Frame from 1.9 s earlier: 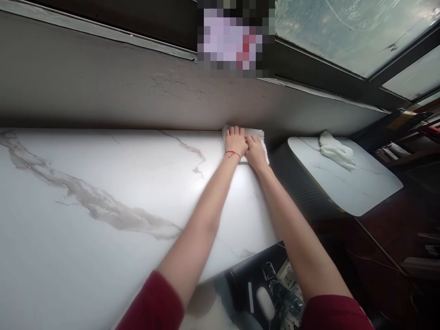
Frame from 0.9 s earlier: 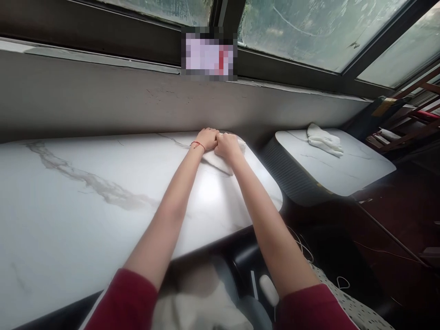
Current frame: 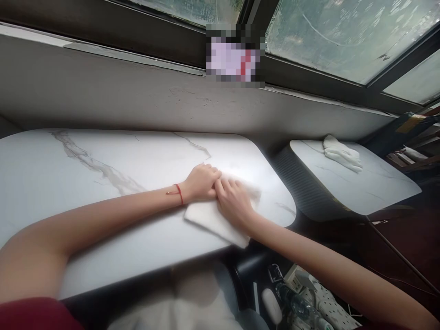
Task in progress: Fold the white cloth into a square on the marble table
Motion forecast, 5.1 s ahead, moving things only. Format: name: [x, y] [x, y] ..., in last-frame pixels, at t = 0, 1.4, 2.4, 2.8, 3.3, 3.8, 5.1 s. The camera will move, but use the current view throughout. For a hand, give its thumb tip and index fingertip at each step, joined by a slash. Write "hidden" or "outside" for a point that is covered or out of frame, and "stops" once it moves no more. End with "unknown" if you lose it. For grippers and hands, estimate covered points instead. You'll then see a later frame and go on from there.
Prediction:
folded white cloth: [220, 209] [191, 154] [172, 183] [172, 228] [174, 190] [141, 155] outside
left hand: [214, 186]/[213, 186] [182, 142]/[180, 145] [160, 168]/[158, 172] [163, 195]/[157, 199] [154, 170]/[155, 176] [125, 159]/[130, 162] outside
right hand: [223, 191]/[216, 190] [188, 144]/[183, 145] [165, 168]/[162, 169] [173, 203]/[166, 198] [166, 173]/[170, 171] [139, 159]/[139, 156] [20, 287]/[2, 271]

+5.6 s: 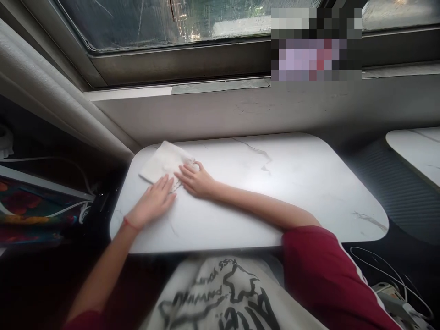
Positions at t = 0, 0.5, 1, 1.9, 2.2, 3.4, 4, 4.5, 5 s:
folded white cloth: [167, 165] [179, 157] [202, 229] [209, 171] [199, 158] [246, 220] [257, 163] [260, 149] [265, 160]
left hand: [173, 194]/[172, 179] [173, 161]/[175, 156] [196, 200]/[200, 208] [190, 180]/[199, 175] [195, 180]/[202, 170] [237, 219]/[235, 209] [254, 165]/[250, 157] [255, 138]/[255, 142] [256, 158]/[253, 160]
right hand: [182, 183]/[175, 173] [190, 170]/[187, 166] [204, 221]/[216, 226] [215, 158]/[217, 163] [208, 156]/[202, 147] [249, 207]/[248, 209] [265, 162]/[258, 157] [268, 152]/[261, 140] [274, 161]/[265, 156]

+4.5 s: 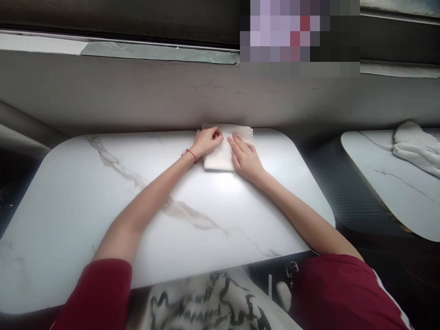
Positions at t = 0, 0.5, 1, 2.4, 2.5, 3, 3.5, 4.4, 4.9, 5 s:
folded white cloth: [226, 148] [229, 164] [230, 241] [249, 158] [258, 150] [282, 146] [293, 189] [252, 144] [251, 199] [253, 218]
left hand: [221, 136]/[222, 140] [219, 161]/[216, 164] [216, 230]/[219, 228] [245, 166]/[244, 156] [255, 159]/[255, 147] [277, 155]/[280, 141] [290, 190]/[290, 179] [254, 148]/[246, 142] [254, 190]/[252, 189] [255, 211]/[255, 208]
right hand: [234, 154]/[228, 138] [238, 166]/[231, 159] [234, 218]/[242, 223] [260, 161]/[252, 151] [268, 154]/[261, 143] [295, 146]/[286, 144] [300, 170]/[299, 176] [261, 153]/[253, 140] [270, 184]/[277, 191] [272, 201]/[279, 207]

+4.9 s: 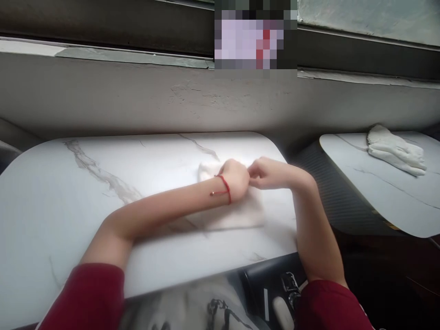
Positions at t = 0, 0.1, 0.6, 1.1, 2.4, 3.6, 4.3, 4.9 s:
folded white cloth: [231, 200] [232, 219] [217, 200] [203, 150] [136, 210] [103, 194] [21, 281] [57, 178]
left hand: [235, 190]/[232, 190] [236, 211]/[234, 208] [216, 190]/[212, 180] [202, 145]/[204, 137] [124, 211]/[127, 207] [80, 178]/[96, 178] [74, 214]/[69, 223] [63, 169]/[71, 167]
right hand: [249, 183]/[256, 189] [250, 199]/[257, 206] [230, 176]/[221, 177] [220, 168]/[207, 159] [150, 200]/[148, 206] [96, 184]/[99, 192] [56, 274]/[60, 278] [92, 189]/[71, 188]

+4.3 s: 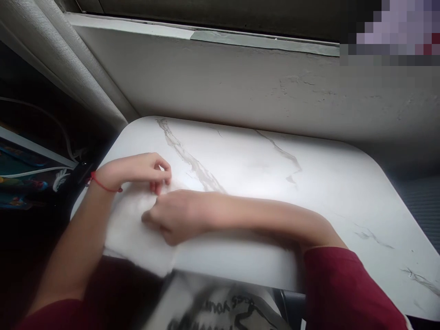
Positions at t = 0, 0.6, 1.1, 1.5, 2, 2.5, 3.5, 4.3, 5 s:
folded white cloth: [142, 225] [156, 146] [185, 135] [211, 178] [227, 204] [218, 156] [236, 206] [254, 212] [260, 139]
left hand: [171, 181]/[165, 188] [165, 139]/[165, 139] [177, 144]/[180, 137] [199, 170]/[202, 172] [216, 195]/[218, 200] [213, 183]/[221, 179] [216, 193]/[223, 195] [224, 207]/[237, 209] [253, 161]/[248, 160]
right hand: [167, 229]/[166, 233] [176, 162]/[160, 157] [196, 142]/[185, 130] [222, 175]/[222, 177] [226, 208]/[233, 197] [237, 160]/[223, 147] [234, 206]/[238, 214] [257, 203]/[256, 206] [262, 146]/[258, 140]

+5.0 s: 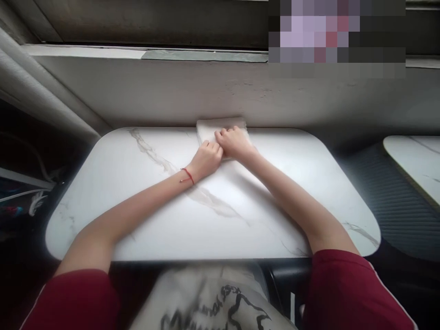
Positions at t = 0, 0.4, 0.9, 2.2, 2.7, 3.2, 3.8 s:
folded white cloth: [222, 138] [221, 136] [250, 203] [293, 144] [302, 160] [330, 205] [297, 151]
left hand: [218, 157]/[216, 157] [219, 149]/[218, 150] [242, 198]/[231, 199] [288, 152]/[286, 140] [294, 164]/[297, 157] [320, 202]/[324, 201] [286, 152]/[288, 149]
right hand: [225, 143]/[222, 138] [225, 142]/[222, 136] [260, 198]/[257, 202] [300, 152]/[297, 139] [313, 150]/[310, 149] [325, 160]/[327, 178] [297, 151]/[290, 146]

